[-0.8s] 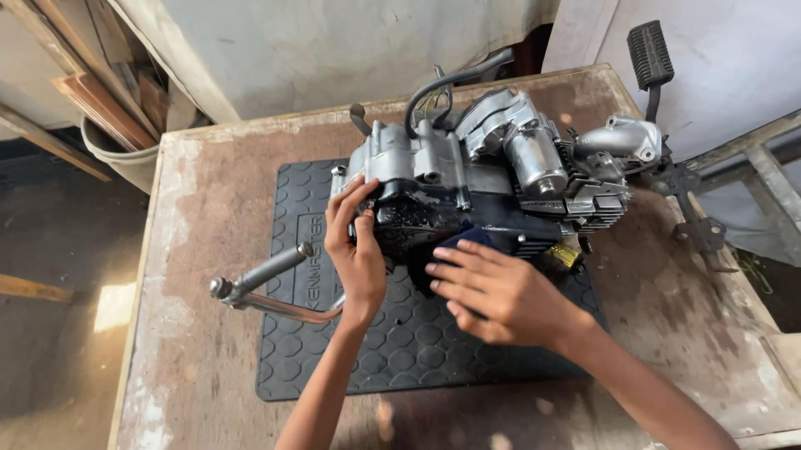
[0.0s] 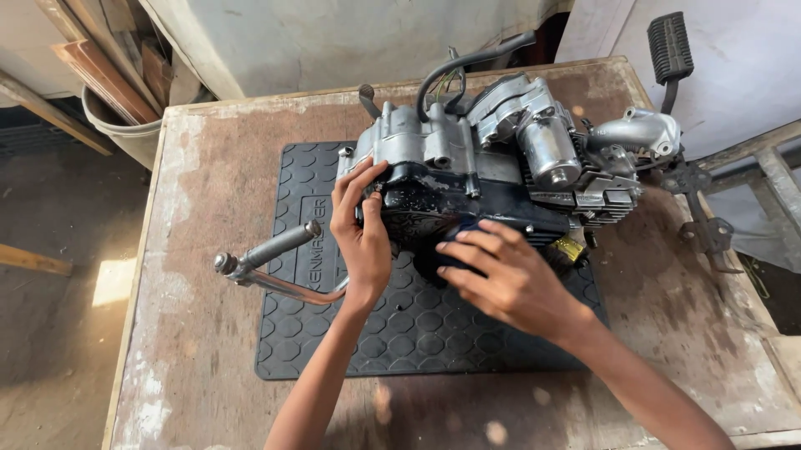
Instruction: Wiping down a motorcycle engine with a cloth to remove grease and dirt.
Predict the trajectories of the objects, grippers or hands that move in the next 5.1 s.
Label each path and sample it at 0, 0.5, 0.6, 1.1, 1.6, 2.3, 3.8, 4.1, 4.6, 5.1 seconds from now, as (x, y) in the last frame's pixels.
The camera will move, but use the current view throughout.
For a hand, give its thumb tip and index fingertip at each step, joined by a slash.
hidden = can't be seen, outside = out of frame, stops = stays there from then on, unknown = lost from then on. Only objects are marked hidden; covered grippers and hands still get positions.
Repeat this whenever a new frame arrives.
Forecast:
dark blue cloth: (453, 245) (463, 235) (467, 235) (455, 240) (455, 238) (449, 241) (462, 252) (464, 245) (454, 242) (439, 274)
right hand: (452, 282)/(445, 267) (482, 253)/(471, 242) (483, 251)/(475, 239) (451, 270)/(448, 261) (448, 275)/(443, 263) (456, 277)/(451, 250) (471, 274)/(475, 270) (462, 268)/(473, 263) (453, 284)/(458, 272) (441, 299)/(437, 277)

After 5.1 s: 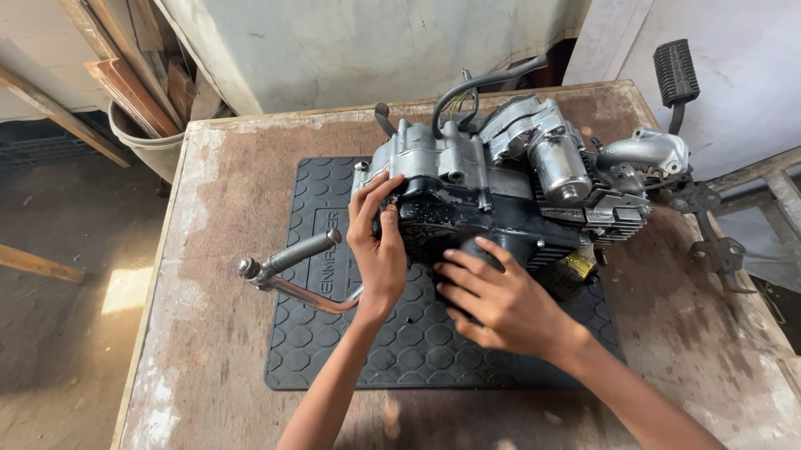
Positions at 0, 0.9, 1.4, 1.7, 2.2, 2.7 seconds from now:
dark blue cloth: (446, 283) (464, 254) (462, 253) (482, 254) (478, 246) (475, 255)
right hand: (448, 308)/(443, 285) (482, 277)/(473, 255) (471, 282)/(463, 254) (497, 257)/(487, 228) (481, 271)/(465, 248) (489, 268)/(477, 251)

